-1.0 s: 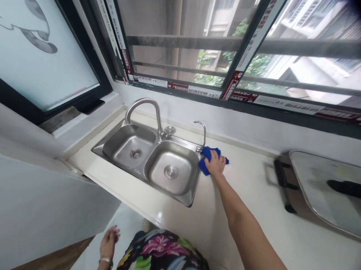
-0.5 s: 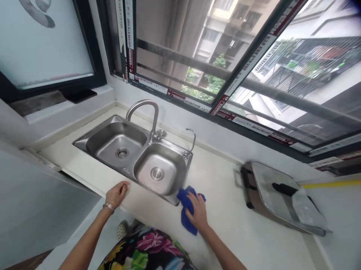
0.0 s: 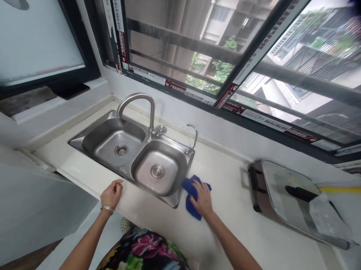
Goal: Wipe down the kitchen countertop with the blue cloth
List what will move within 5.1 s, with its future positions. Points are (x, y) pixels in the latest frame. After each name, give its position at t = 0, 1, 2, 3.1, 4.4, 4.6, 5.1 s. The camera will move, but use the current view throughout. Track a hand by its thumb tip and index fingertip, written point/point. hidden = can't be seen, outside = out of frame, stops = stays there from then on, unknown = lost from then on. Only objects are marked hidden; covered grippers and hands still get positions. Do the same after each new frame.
blue cloth: (195, 196) (203, 153) (191, 173) (189, 168) (178, 157) (179, 160) (185, 176)
right hand: (192, 196)/(192, 185) (199, 150)/(203, 145) (183, 172)/(185, 164) (183, 166)/(184, 159) (175, 160)/(182, 150) (178, 164)/(181, 154) (181, 172)/(184, 165)

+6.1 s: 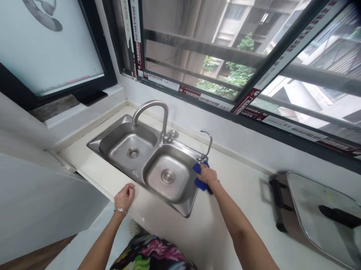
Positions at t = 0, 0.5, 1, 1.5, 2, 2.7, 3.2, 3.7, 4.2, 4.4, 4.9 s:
blue cloth: (202, 176) (200, 206) (239, 226) (257, 206) (248, 186) (214, 173) (205, 226) outside (240, 261) (215, 232) (192, 237)
right hand: (198, 174)/(200, 167) (200, 208)/(197, 194) (236, 224)/(244, 213) (253, 204)/(264, 200) (243, 179)/(256, 180) (210, 172)/(212, 163) (203, 228)/(202, 209) outside (235, 251)/(253, 249) (210, 226)/(224, 219) (189, 237)/(194, 219)

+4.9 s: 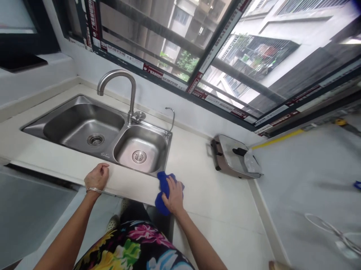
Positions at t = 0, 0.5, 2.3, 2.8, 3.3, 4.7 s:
blue cloth: (167, 192) (214, 208) (227, 209) (239, 190) (228, 180) (209, 157)
right hand: (165, 193)/(167, 178) (211, 206)/(219, 199) (224, 206)/(233, 201) (235, 184)/(244, 185) (225, 175)/(232, 176) (209, 152)/(214, 154)

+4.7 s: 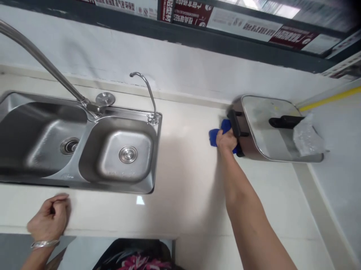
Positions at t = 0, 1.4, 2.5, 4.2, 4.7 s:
blue cloth: (222, 137) (164, 173) (246, 236) (278, 232) (304, 223)
right hand: (222, 131)/(231, 130) (159, 175)/(154, 161) (242, 229)/(257, 220) (273, 224)/(288, 220) (298, 210)/(321, 226)

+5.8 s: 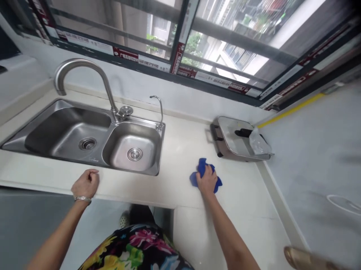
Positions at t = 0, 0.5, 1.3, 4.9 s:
blue cloth: (204, 175) (167, 191) (114, 185) (105, 194)
left hand: (94, 173)/(96, 172) (94, 176)/(98, 173) (94, 177)/(98, 175) (66, 259)/(65, 263)
right hand: (199, 173)/(206, 165) (163, 191)/(165, 177) (106, 193)/(108, 174) (115, 194)/(92, 195)

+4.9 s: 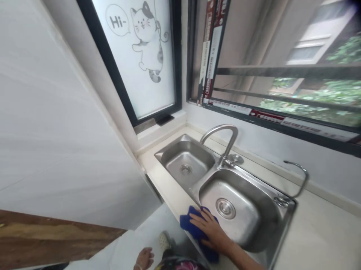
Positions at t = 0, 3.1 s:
blue cloth: (199, 230) (214, 235)
left hand: (152, 248)/(151, 251) outside
right hand: (206, 239)/(189, 222) (209, 233)/(207, 212)

